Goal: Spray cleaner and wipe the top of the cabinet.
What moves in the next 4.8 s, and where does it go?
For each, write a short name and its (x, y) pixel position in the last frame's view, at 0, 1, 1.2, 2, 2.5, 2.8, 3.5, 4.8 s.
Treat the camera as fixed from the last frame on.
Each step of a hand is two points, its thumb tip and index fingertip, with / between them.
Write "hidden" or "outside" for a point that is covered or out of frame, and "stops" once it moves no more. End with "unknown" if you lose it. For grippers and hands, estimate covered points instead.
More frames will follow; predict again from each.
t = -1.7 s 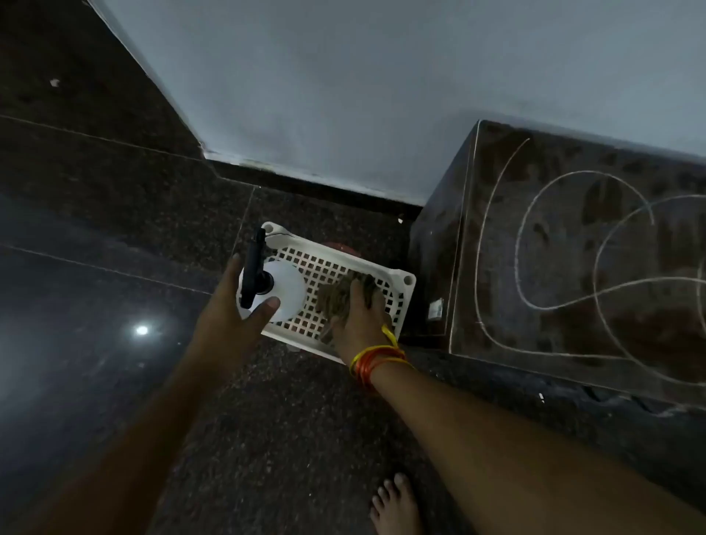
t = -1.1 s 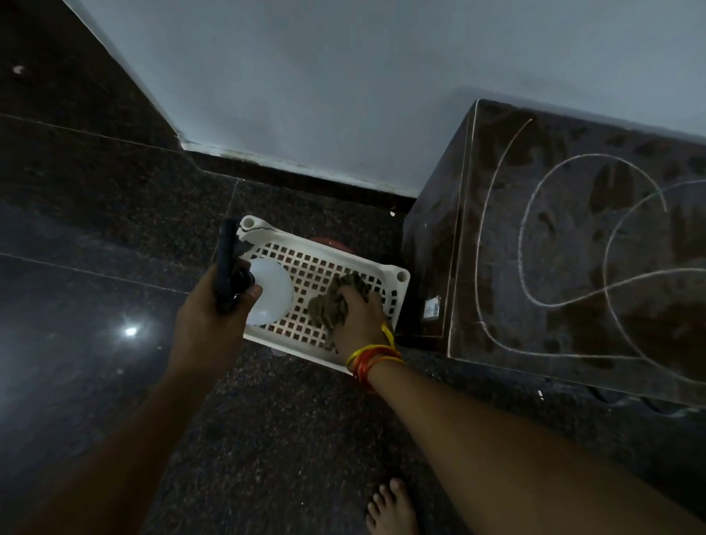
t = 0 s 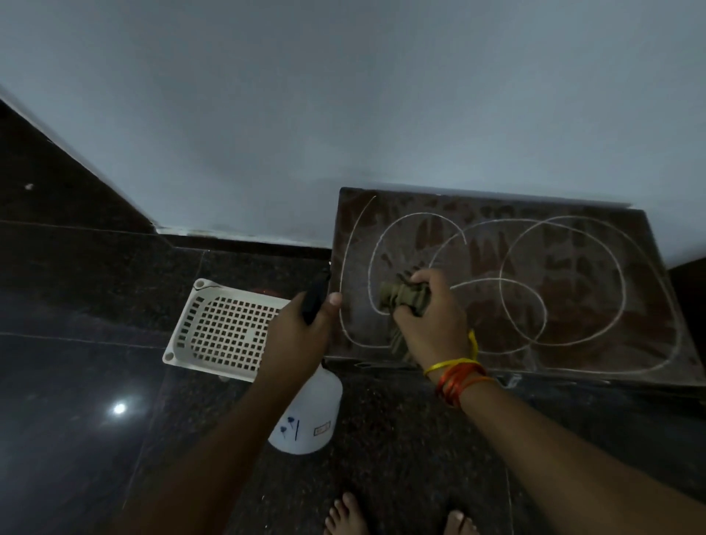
white spray bottle with black nozzle: (310, 397) (427, 435) (404, 473) outside (461, 468) (482, 410) (401, 425) (326, 383)
olive striped cleaning cloth: (404, 300) (566, 328) (557, 334) (522, 336) (564, 330) (575, 321) (448, 301) (397, 296)
left hand: (336, 293)/(335, 312) (491, 335)/(455, 336) (460, 366)/(430, 363) (397, 412)/(386, 406) (511, 348)/(471, 360) (519, 279)/(492, 309) (407, 324)/(397, 343) (331, 286)/(338, 308)
right hand: (400, 305)/(406, 281) (563, 334)/(577, 308) (554, 341)/(569, 314) (522, 342)/(532, 316) (559, 336)/(574, 310) (567, 325)/(583, 300) (442, 317)/(457, 284) (390, 331)/(388, 295)

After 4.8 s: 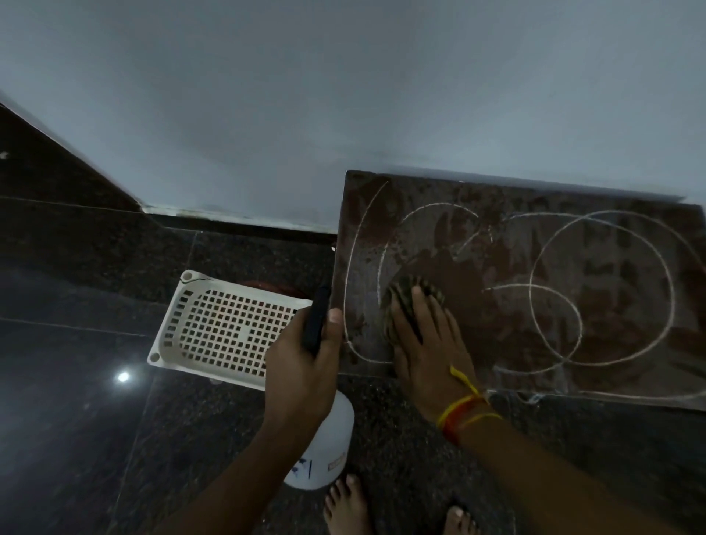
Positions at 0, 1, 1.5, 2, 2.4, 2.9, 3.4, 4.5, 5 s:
white spray bottle with black nozzle: (327, 430) (290, 436) (294, 442) (308, 444) (301, 428) (292, 403) (290, 373) (294, 334) (299, 337)
olive striped cleaning cloth: (410, 303) (354, 322) (372, 340) (410, 324) (369, 321) (360, 286) (358, 266) (354, 198) (413, 202)
left hand: (335, 308)/(342, 329) (304, 315)/(312, 330) (302, 319)/(313, 335) (326, 316)/(331, 337) (315, 305)/(325, 327) (311, 284)/(321, 307) (305, 258)/(312, 288) (307, 231)/(316, 260) (312, 234)/(318, 267)
right hand: (401, 345)/(400, 302) (349, 364)/(343, 323) (368, 382)/(361, 338) (403, 359)/(402, 316) (359, 361)/(356, 321) (348, 323)/(349, 284) (341, 300)/(346, 263) (341, 228)/(347, 195) (395, 228)/(408, 199)

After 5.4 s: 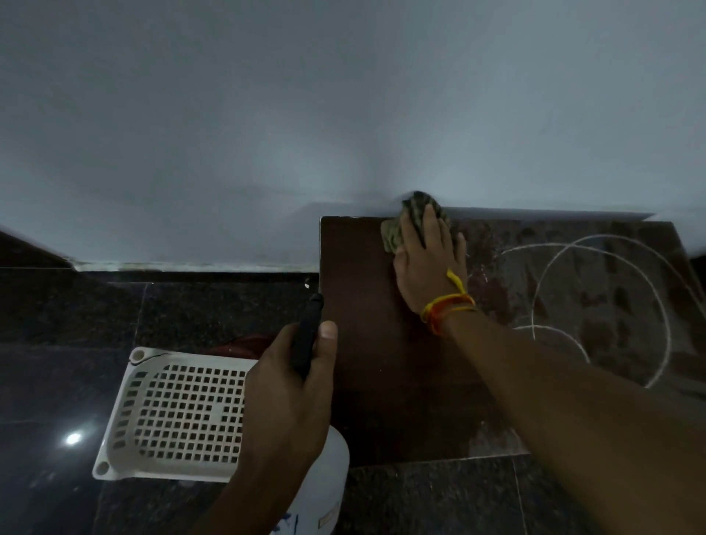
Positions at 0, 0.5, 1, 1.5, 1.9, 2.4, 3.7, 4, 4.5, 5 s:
white spray bottle with black nozzle: (323, 472) (390, 489) (455, 495) (463, 491) outside outside outside (562, 502) (569, 457) (579, 453)
olive striped cleaning cloth: (415, 224) (436, 228) (448, 226) (458, 248) (467, 298) (469, 362) (498, 329) (497, 315) (490, 259) (491, 236)
left hand: (326, 326)/(335, 346) (390, 339)/(390, 360) (451, 348)/(436, 368) (446, 335)/(438, 360) (470, 370)/(459, 392) (507, 416)/(488, 437) (544, 374)/(529, 395) (538, 341)/(524, 365) (543, 309)/(530, 332) (545, 314)/(527, 335)
right hand: (402, 251)/(406, 217) (425, 251)/(428, 217) (437, 254)/(436, 219) (450, 280)/(445, 245) (461, 333)/(454, 293) (462, 404)/(458, 353) (489, 363)/(487, 318) (489, 352)/(490, 309) (480, 293)/(483, 253) (480, 267)/(479, 232)

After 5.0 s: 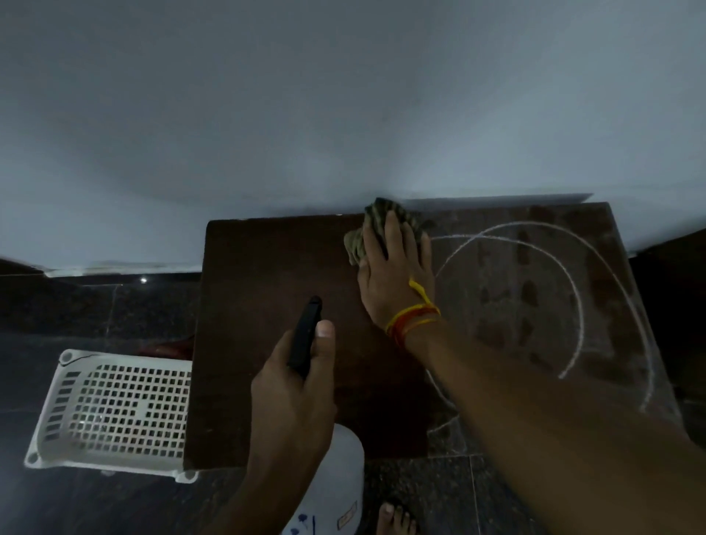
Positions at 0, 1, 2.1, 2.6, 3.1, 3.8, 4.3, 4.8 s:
white spray bottle with black nozzle: (333, 474) outside outside outside outside outside outside outside
olive striped cleaning cloth: (381, 232) (382, 408) (658, 384) outside (679, 393) outside (487, 389) (455, 387)
left hand: (326, 326)/(337, 345) (351, 500)/(356, 509) (658, 388)/(608, 405) outside/(667, 498) outside/(515, 530) outside outside/(489, 519) (460, 464)/(458, 470)
right hand: (367, 265)/(372, 227) (369, 454)/(365, 413) (664, 434)/(660, 390) outside (694, 428)/(684, 383) outside (478, 429)/(483, 375) (440, 432)/(448, 378)

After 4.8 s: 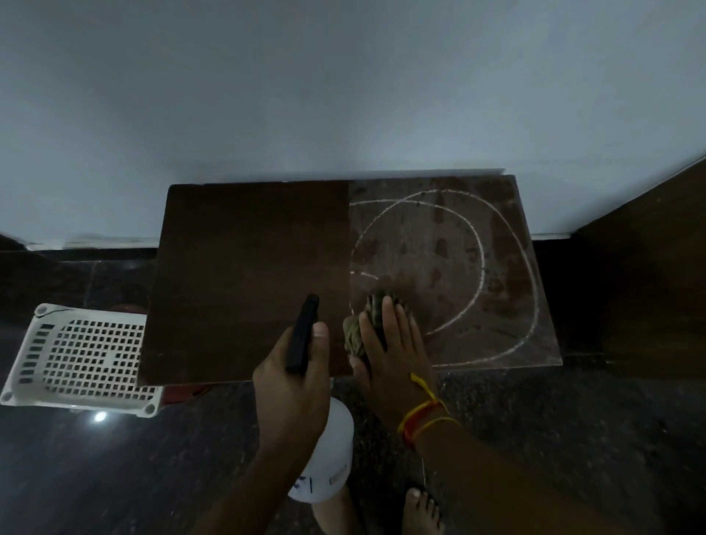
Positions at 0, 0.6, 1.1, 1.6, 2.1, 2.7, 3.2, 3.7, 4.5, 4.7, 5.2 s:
white spray bottle with black nozzle: (329, 443) (316, 413) (311, 377) (308, 342) (299, 321) (327, 302) (350, 311) (352, 321) (379, 343) (384, 350) (401, 372)
olive striped cleaning cloth: (373, 321) (363, 307) (362, 292) (363, 260) (362, 213) (355, 186) (362, 183) (399, 208) (405, 193) (413, 246) (418, 275)
left hand: (326, 329)/(333, 343) (312, 298)/(320, 321) (309, 265)/(315, 287) (308, 235)/(314, 259) (302, 220)/(310, 246) (313, 210)/(322, 233) (334, 216)/(342, 244) (338, 224)/(345, 253) (368, 241)/(369, 261) (372, 244)/(375, 267) (382, 252)/(388, 275)
right hand: (357, 356)/(368, 314) (346, 339)/(356, 299) (346, 321)/(358, 284) (346, 289)/(360, 255) (342, 240)/(359, 209) (343, 212)/(352, 185) (351, 207)/(360, 178) (387, 229)/(395, 201) (395, 219)/(402, 186) (401, 270)/(408, 237) (404, 301)/(412, 266)

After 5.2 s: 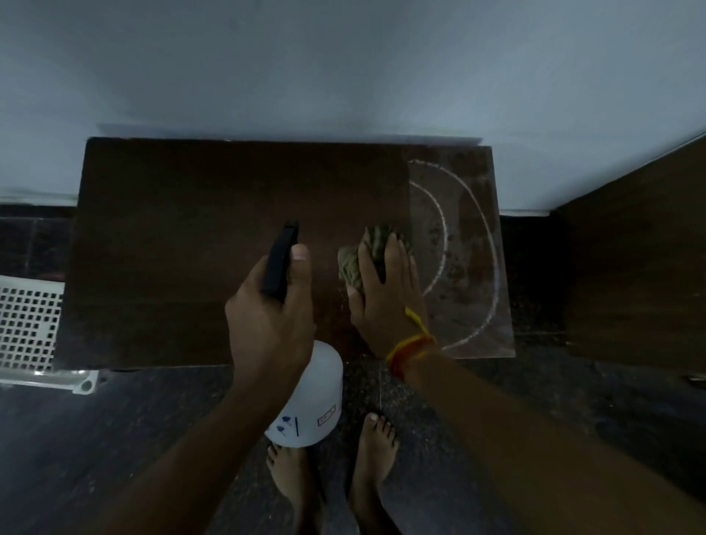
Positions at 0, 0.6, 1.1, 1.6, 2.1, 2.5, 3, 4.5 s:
white spray bottle with black nozzle: (313, 386) (328, 427) (351, 434) (373, 423) (385, 421) (398, 402) (408, 356) (417, 290)
olive striped cleaning cloth: (372, 257) (370, 307) (374, 312) (404, 317) (423, 300) (428, 260) (428, 239) (420, 154)
left hand: (303, 243)/(311, 270) (320, 280)/(330, 301) (354, 288)/(354, 314) (377, 281)/(379, 306) (394, 284)/(391, 303) (397, 261)/(402, 293) (410, 224)/(416, 249) (425, 173)/(416, 208)
right hand: (354, 286)/(367, 246) (352, 338)/(364, 293) (358, 344)/(370, 300) (387, 345)/(401, 306) (406, 330)/(420, 291) (412, 290)/(425, 251) (414, 269)/(425, 232) (402, 183)/(414, 147)

